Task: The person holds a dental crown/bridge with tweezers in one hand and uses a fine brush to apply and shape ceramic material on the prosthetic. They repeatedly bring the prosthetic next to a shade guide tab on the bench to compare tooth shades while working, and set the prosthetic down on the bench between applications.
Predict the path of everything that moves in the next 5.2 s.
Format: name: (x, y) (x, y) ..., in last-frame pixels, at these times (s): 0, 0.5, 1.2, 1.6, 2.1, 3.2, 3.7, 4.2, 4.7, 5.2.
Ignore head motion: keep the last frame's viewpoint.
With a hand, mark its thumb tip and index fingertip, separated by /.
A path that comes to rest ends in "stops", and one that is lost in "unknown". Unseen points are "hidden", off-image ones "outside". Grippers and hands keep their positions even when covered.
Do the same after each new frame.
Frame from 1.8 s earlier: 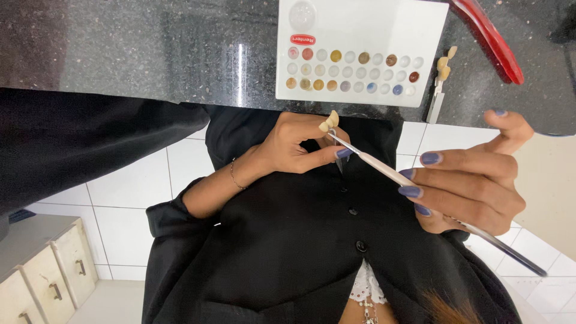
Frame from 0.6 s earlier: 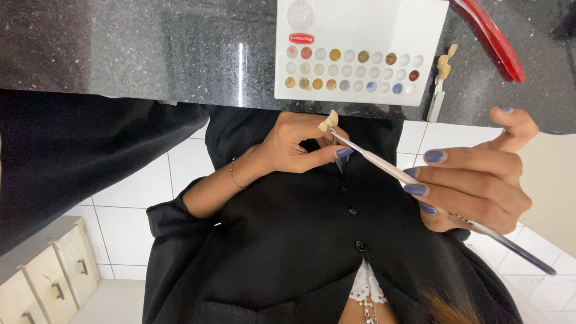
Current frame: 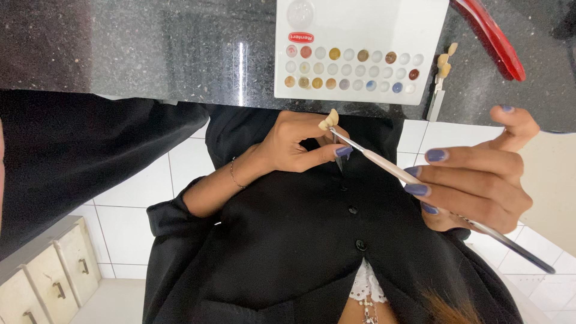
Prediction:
ivory ceramic dental bridge: (329, 120) (327, 119) (324, 117) (329, 118) (329, 117) (357, 116) (351, 117) (349, 114) (351, 112) (354, 109)
metal tweezers: (337, 151) (335, 149) (333, 146) (337, 147) (337, 146) (366, 145) (360, 145) (358, 141) (360, 138) (363, 135)
fine white-handled brush: (428, 192) (430, 190) (420, 184) (430, 188) (429, 186) (480, 187) (468, 188) (466, 182) (475, 177) (483, 179)
left hand: (342, 151)/(345, 140) (339, 147)/(334, 152) (336, 148)/(330, 149) (340, 147)/(336, 147) (341, 147)/(340, 145) (373, 145)/(360, 150) (366, 144)/(359, 147) (364, 140)/(352, 150) (365, 137)/(353, 147) (370, 135)/(356, 146)
right hand: (424, 201)/(422, 193) (416, 201)/(421, 193) (407, 191)/(413, 184) (419, 198)/(423, 189) (415, 188)/(421, 185) (463, 194)/(469, 188) (449, 191)/(455, 186) (448, 190)/(455, 185) (455, 177)/(460, 175) (466, 187)/(469, 180)

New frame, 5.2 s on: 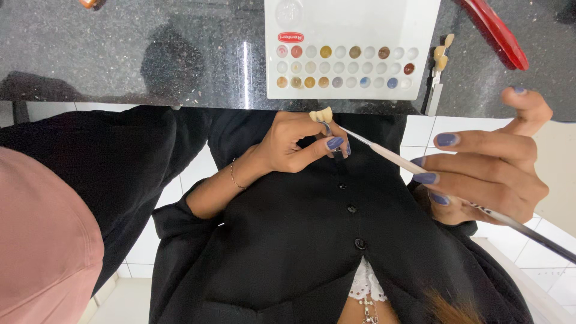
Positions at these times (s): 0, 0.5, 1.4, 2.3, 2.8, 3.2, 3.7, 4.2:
ivory ceramic dental bridge: (321, 115) (321, 132) (260, 128) (259, 175) (90, 227) (250, 161) (278, 182) (305, 161)
metal tweezers: (332, 140) (330, 159) (244, 160) (214, 202) (118, 250) (218, 199) (281, 233) (308, 193)
fine white-handled brush: (441, 184) (485, 146) (433, 197) (391, 179) (413, 179) (409, 235) (472, 260) (445, 272)
left hand: (337, 140)/(327, 151) (333, 160)/(327, 166) (243, 154)/(255, 156) (225, 196)/(227, 179) (141, 207)/(145, 182) (239, 180)/(228, 168) (281, 228)/(287, 228) (311, 194)/(313, 188)
right hand: (423, 192)/(430, 184) (484, 195)/(485, 173) (412, 192)/(400, 171) (384, 186)/(382, 166) (411, 210)/(410, 176) (419, 276)/(424, 251) (479, 310)/(479, 274) outside/(453, 286)

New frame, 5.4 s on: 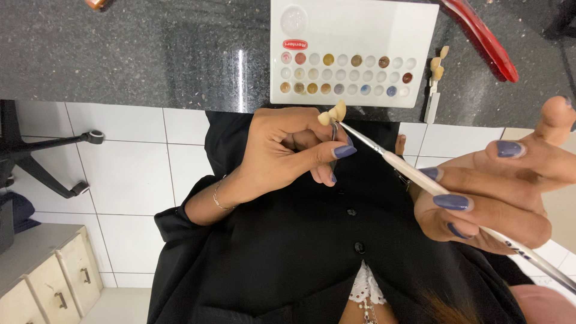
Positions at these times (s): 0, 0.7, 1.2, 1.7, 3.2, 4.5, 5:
ivory ceramic dental bridge: (333, 114) (331, 116) (331, 116) (330, 117) (331, 115) (355, 185) (379, 230)
metal tweezers: (335, 148) (333, 148) (332, 148) (331, 149) (327, 148) (344, 199) (382, 244)
fine white-handled brush: (450, 199) (441, 195) (447, 196) (442, 196) (478, 182) (380, 114) (395, 143)
left hand: (340, 145)/(337, 144) (338, 146)/(337, 147) (338, 146)/(335, 147) (336, 146)/(335, 147) (339, 145)/(328, 148) (352, 212)/(357, 204) (394, 232)/(403, 229)
right hand: (463, 221)/(462, 205) (450, 214)/(451, 198) (459, 214)/(455, 199) (463, 218)/(461, 200) (500, 218)/(478, 196) (381, 128)/(376, 101) (382, 163)/(382, 136)

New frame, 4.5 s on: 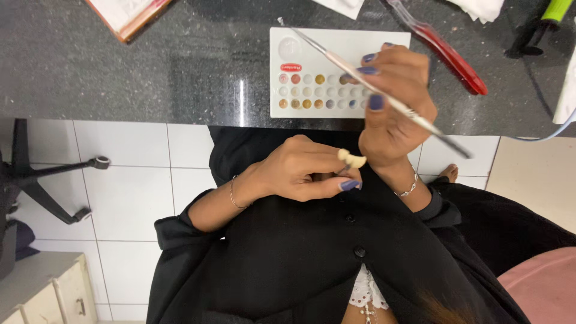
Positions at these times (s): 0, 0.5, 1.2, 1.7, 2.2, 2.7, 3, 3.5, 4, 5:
ivory ceramic dental bridge: (352, 159) (376, 192) (374, 190) (380, 198) (377, 245) (378, 239) (378, 238) (396, 144) (394, 147) (394, 150)
metal tweezers: (343, 173) (378, 204) (370, 203) (372, 212) hidden hidden hidden (377, 184) (381, 180) (380, 181)
fine white-handled brush: (369, 86) (382, 104) (421, 119) (438, 158) (445, 163) (428, 161) (427, 163) (568, 278) (521, 309) (518, 309)
left hand: (351, 183)/(355, 177) (388, 193)/(397, 190) (403, 203)/(402, 200) (403, 214)/(404, 212) (393, 230)/(397, 228) (382, 230)/(389, 225) (385, 229)/(391, 226) (401, 189)/(402, 189) (401, 184)/(387, 184) (400, 185)/(381, 185)
right hand: (370, 96)/(365, 77) (372, 123)/(371, 99) (401, 129)/(408, 112) (405, 157)/(404, 135) (397, 158)/(387, 145) (378, 158)/(373, 145) (383, 159)/(375, 147) (545, 293)/(538, 255) outside/(493, 268) outside/(478, 262)

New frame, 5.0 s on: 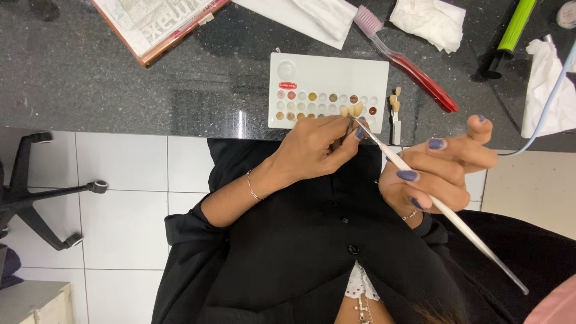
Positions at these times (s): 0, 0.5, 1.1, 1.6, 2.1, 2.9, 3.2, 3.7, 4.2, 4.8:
ivory ceramic dental bridge: (352, 111) (356, 105) (359, 105) (359, 103) (359, 105) stops
metal tweezers: (345, 135) (350, 128) (354, 125) (354, 124) (358, 123) stops
fine white-handled brush: (428, 192) (433, 185) (439, 178) (440, 176) (451, 175) (456, 170) (460, 168) (485, 163) (481, 159) (480, 155)
left hand: (358, 136)/(346, 139) (361, 128)/(354, 131) (368, 125)/(353, 132) (367, 125)/(352, 131) (371, 124)/(353, 133) (370, 126)/(353, 134) (372, 122)/(371, 123) (373, 120)/(354, 132) (377, 120)/(374, 122) (372, 122)/(363, 128)
right hand: (420, 203)/(406, 173) (435, 198)/(411, 168) (439, 187)/(420, 163) (443, 188)/(424, 160) (456, 197)/(439, 166) (464, 190)/(447, 162) (463, 188)/(447, 162) (500, 177)/(478, 157) (489, 168)/(470, 151) (490, 160)/(469, 146)

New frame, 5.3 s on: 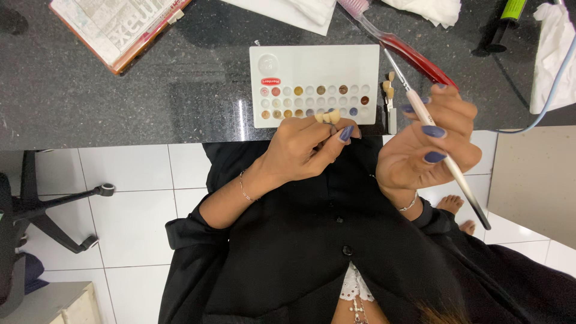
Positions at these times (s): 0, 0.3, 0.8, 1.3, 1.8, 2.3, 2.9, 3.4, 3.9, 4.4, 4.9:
ivory ceramic dental bridge: (328, 117) (326, 117) (328, 118) (329, 116) (329, 117) (329, 116) (320, 123) (317, 124) (242, 140) (230, 137) (243, 115)
metal tweezers: (334, 134) (335, 134) (336, 135) (337, 133) (339, 132) (341, 133) (340, 138) (338, 138) (303, 135) (300, 136) (312, 115)
fine white-handled brush: (434, 134) (432, 126) (426, 121) (425, 119) (424, 111) (425, 108) (406, 102) (404, 102) (378, 103) (353, 116) (370, 111)
left hand: (346, 133)/(342, 140) (348, 132)/(338, 144) (349, 134)/(342, 140) (349, 132)/(344, 139) (353, 132)/(342, 142) (355, 131)/(341, 143) (350, 134)/(328, 149) (347, 134)/(335, 145) (297, 139)/(325, 124) (283, 141)/(309, 118) (320, 122)/(324, 94)
right hand: (434, 155)/(432, 135) (432, 147)/(427, 125) (426, 138)/(421, 119) (424, 137)/(418, 116) (419, 130)/(416, 109) (420, 124)/(417, 102) (397, 110)/(395, 90) (394, 110)/(390, 91) (375, 116)/(369, 102) (322, 144)/(337, 126) (329, 124)/(354, 120)

